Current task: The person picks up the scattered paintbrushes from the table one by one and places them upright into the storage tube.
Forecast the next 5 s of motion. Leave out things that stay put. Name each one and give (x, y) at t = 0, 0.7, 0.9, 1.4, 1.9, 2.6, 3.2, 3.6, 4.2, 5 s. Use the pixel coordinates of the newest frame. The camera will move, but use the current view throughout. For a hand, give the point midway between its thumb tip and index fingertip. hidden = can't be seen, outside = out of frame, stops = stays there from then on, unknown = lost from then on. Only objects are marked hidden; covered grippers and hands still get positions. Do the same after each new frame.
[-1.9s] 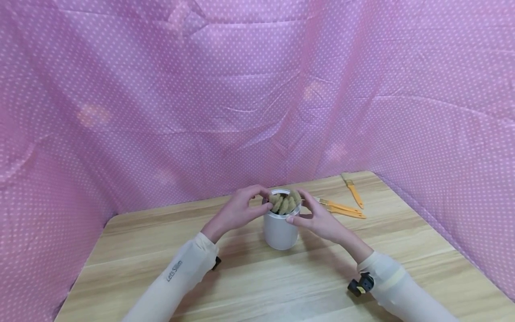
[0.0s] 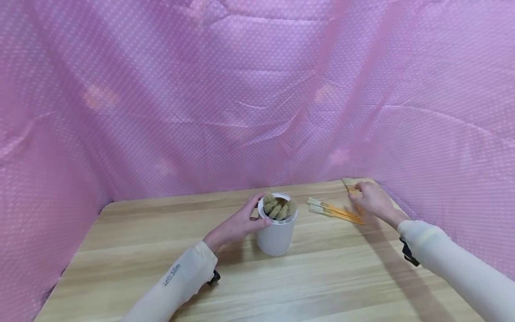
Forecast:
orange-handled paintbrush: (353, 196) (354, 197) (354, 197) (349, 192) (310, 177) (285, 174) (283, 193) (285, 194) (283, 199) (282, 200)
right hand: (347, 191) (348, 194) (347, 194) (339, 189) (301, 168) (284, 166) (280, 196) (282, 194) (281, 196) (305, 184)

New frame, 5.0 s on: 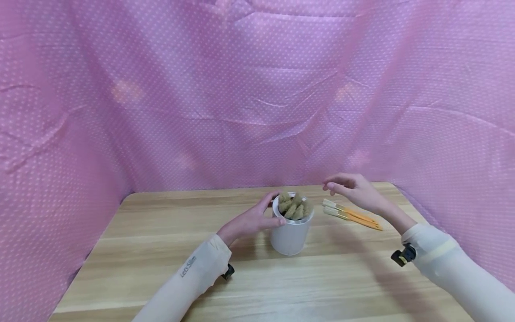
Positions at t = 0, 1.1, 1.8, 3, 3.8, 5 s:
orange-handled paintbrush: (348, 211) (349, 211) (348, 207) (300, 177) (292, 193) (293, 197)
right hand: (322, 185) (333, 205) (333, 200) (299, 171) (291, 189) (332, 204)

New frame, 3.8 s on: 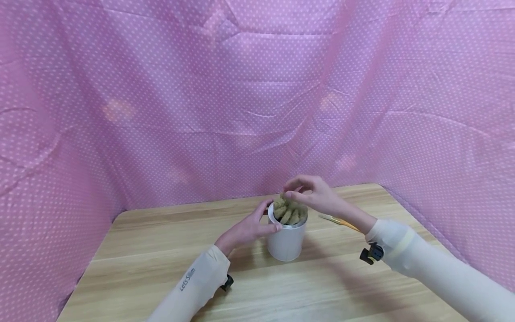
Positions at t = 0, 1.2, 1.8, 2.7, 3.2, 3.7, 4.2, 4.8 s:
orange-handled paintbrush: (345, 223) (345, 223) (344, 223) (331, 204) (319, 177) (299, 180) (290, 195) (285, 199)
right hand: (283, 193) (323, 206) (329, 220) (317, 198) (316, 163) (301, 169) (288, 193) (282, 195)

